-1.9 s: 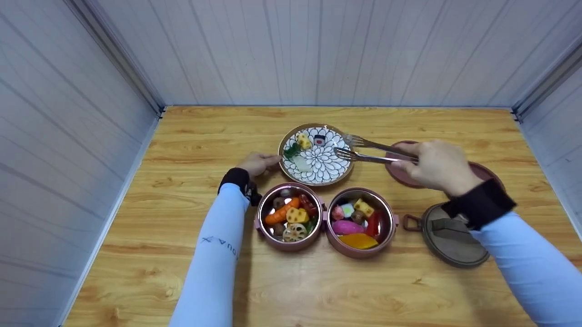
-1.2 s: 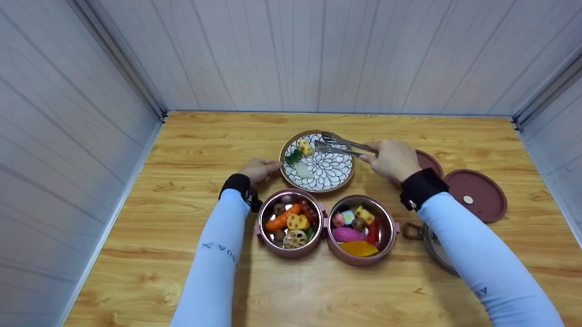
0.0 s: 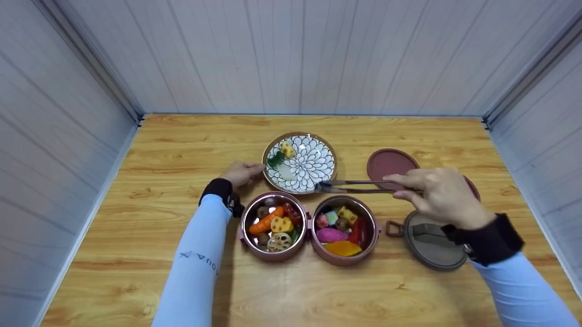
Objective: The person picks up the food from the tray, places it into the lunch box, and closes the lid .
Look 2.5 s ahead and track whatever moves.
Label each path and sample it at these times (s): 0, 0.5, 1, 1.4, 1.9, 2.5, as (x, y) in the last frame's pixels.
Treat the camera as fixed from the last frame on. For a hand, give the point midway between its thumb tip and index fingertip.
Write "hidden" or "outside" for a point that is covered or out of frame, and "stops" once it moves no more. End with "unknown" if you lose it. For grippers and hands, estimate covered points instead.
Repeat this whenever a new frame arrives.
metal tongs: (362, 186) (396, 210) (385, 214) (382, 207) (363, 164) (324, 150)
dark sushi roll piece: (323, 186) (367, 229) stops
right hand: (387, 184) (414, 197) (400, 194) (399, 190) (379, 163) (330, 153)

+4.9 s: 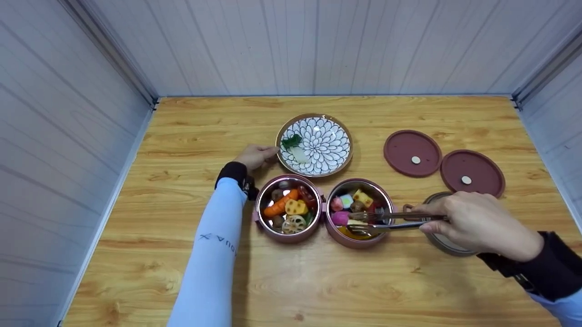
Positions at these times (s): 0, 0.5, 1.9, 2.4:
metal tongs: (397, 221) (396, 211) (336, 156) (329, 156)
right hand: (414, 219) (413, 210) (343, 158) (339, 163)

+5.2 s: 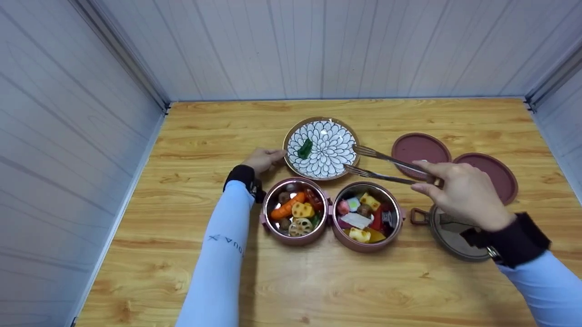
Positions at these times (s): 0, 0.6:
metal tongs: (393, 169) (347, 157)
right hand: (409, 173) (354, 157)

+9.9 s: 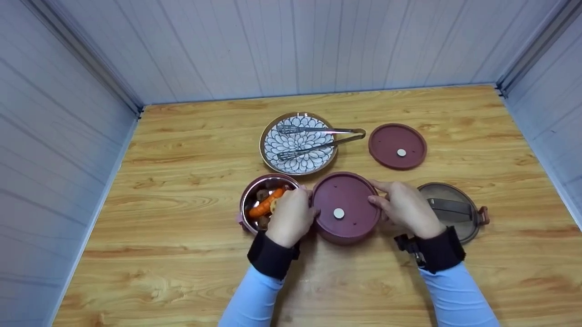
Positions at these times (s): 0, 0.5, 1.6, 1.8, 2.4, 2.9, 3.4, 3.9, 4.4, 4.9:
left hand: (313, 203) (310, 199) (336, 207) (338, 206) (339, 204) (340, 204) (327, 200) unknown
right hand: (367, 189) (366, 188) (356, 201) (355, 200) (349, 204) (347, 203) (361, 183) (361, 183) (413, 138) (420, 145)

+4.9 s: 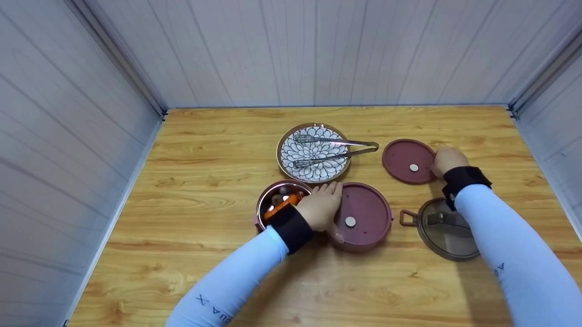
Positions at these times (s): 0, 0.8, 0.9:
round maroon inner lid: (410, 161) (410, 157) (397, 162)
left hand: (339, 208) (336, 193) (331, 183)
right hand: (431, 161) (441, 150) (426, 154)

